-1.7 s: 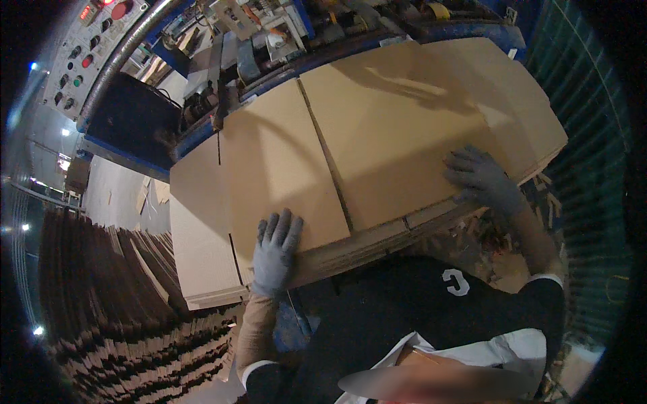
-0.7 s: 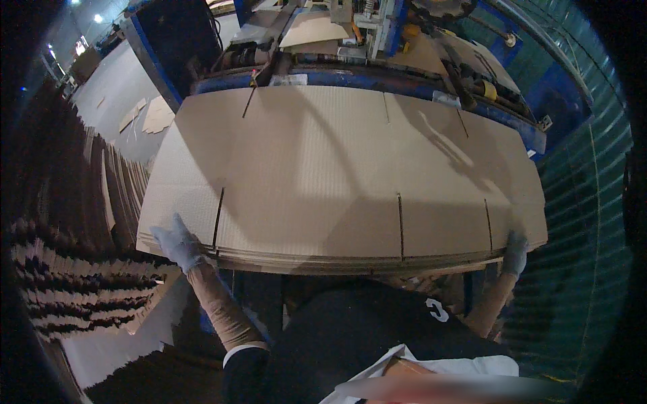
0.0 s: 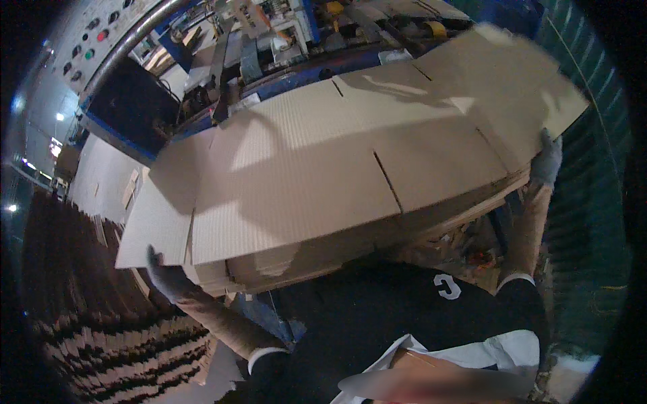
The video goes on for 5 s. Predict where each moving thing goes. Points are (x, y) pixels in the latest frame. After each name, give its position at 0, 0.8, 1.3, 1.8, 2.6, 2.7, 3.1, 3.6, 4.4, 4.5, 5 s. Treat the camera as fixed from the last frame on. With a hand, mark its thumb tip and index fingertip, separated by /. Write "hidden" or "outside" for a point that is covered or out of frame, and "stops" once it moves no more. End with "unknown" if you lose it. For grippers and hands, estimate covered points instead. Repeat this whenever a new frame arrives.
slotted brown cardboard sheet: (349, 157) (340, 137) (327, 88) hidden hidden hidden hidden hidden hidden hidden hidden
slotted brown cardboard sheet: hidden (360, 226) (360, 226) (392, 144) (350, 158) (349, 171) (348, 160) (339, 101) hidden hidden hidden
slotted brown cardboard sheet: hidden hidden hidden hidden hidden hidden hidden (349, 188) (383, 141) (384, 140) (362, 151)
left hand: (147, 252)/(148, 242) (285, 221)/(295, 198) (256, 126)/(250, 108) (186, 244)/(170, 249) (154, 261)/(158, 246) (171, 257)/(169, 247) (276, 251)/(283, 225) (253, 165)/(251, 141) (189, 249)/(174, 259) (185, 249)/(173, 260) (153, 264)/(157, 257)
right hand: (544, 129)/(543, 120) (437, 183)/(430, 155) (392, 112)/(395, 89) (504, 155)/(526, 158) (546, 123)/(547, 111) (516, 176)/(520, 153) (445, 214)/(436, 194) (405, 137)/(399, 104) (496, 142)/(517, 143) (499, 139)/(519, 139) (548, 111)/(545, 99)

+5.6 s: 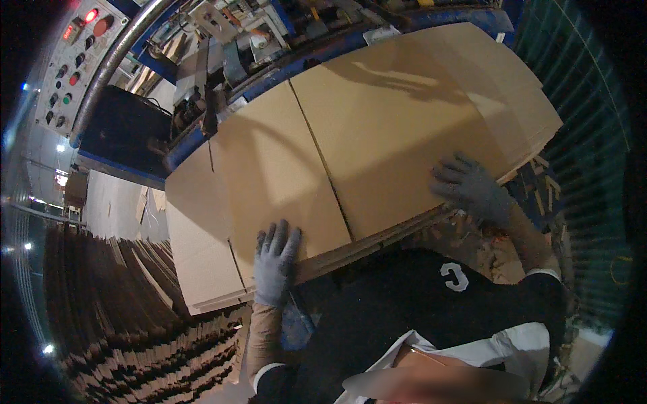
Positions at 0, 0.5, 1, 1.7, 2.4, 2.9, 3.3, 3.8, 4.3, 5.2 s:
slotted brown cardboard sheet: (344, 151) (308, 88) (291, 37) hidden hidden hidden hidden hidden hidden hidden
slotted brown cardboard sheet: hidden (334, 164) (334, 164) (340, 165) (331, 123) (299, 74) (261, 40) hidden hidden hidden
slotted brown cardboard sheet: hidden hidden hidden hidden (364, 221) (364, 221) (312, 167) (312, 166) (329, 163) (342, 149)
left hand: (289, 253)/(295, 226) (267, 152)/(255, 127) (212, 210)/(187, 223) (191, 281)/(183, 273) (272, 229)/(275, 200) (249, 133)/(233, 112) (207, 265)/(196, 288) (177, 303)/(171, 296) (111, 282)/(111, 267) (295, 246)/(302, 219)
right hand: (448, 207)/(434, 183) (390, 112)/(380, 81) (461, 107)/(463, 94) (541, 107)/(546, 96) (445, 158)/(432, 137) (393, 69)/(386, 59) (515, 125)/(518, 109) (526, 111)/(533, 103) (530, 121)/(535, 106) (457, 190)/(445, 169)

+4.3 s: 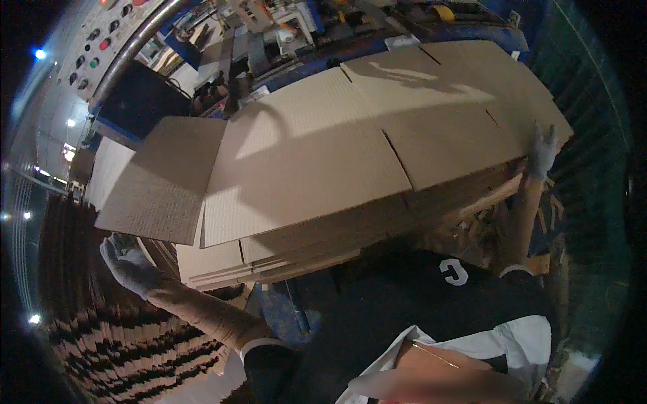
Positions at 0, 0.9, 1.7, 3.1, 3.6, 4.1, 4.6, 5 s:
slotted brown cardboard sheet: (349, 141) (359, 137) (310, 44) hidden hidden hidden hidden hidden
slotted brown cardboard sheet: hidden hidden (352, 150) (360, 144) (343, 89) (328, 37) hidden hidden
slotted brown cardboard sheet: hidden hidden hidden hidden (367, 182) (367, 182) (370, 150) (364, 149)
left hand: (111, 246)/(113, 232) (302, 231)/(312, 204) (231, 177)/(192, 184) (298, 236)/(306, 209) (298, 165)/(298, 140) (221, 173)/(197, 164) (182, 254)/(185, 257) (186, 268)/(181, 289)
right hand: (536, 134)/(541, 120) (462, 191)/(452, 170) (479, 112)/(484, 94) (466, 202)/(456, 189) (437, 133)/(432, 102) (483, 117)/(496, 101) (528, 138)/(538, 134) (555, 95)/(557, 90)

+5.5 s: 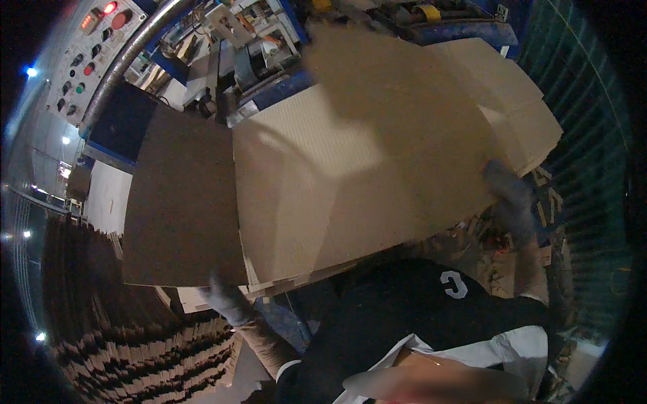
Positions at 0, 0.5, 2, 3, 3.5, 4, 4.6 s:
slotted brown cardboard sheet: (349, 177) (342, 134) (333, 123) (225, 69) hidden hidden hidden
slotted brown cardboard sheet: hidden (367, 230) (367, 230) (306, 188) (313, 185) (348, 180) (335, 129)
left hand: (217, 269)/(208, 257) (283, 235)/(283, 205) (304, 230)/(277, 195) (214, 245)/(199, 268) (190, 290)/(187, 290) (230, 279)/(221, 266) (274, 233)/(272, 203)
right hand: (493, 186)/(490, 168) (443, 182)/(436, 154) (442, 171)/(440, 128) (431, 84)/(430, 72) (543, 122)/(547, 117) (529, 185)/(537, 166) (434, 178)/(426, 147)

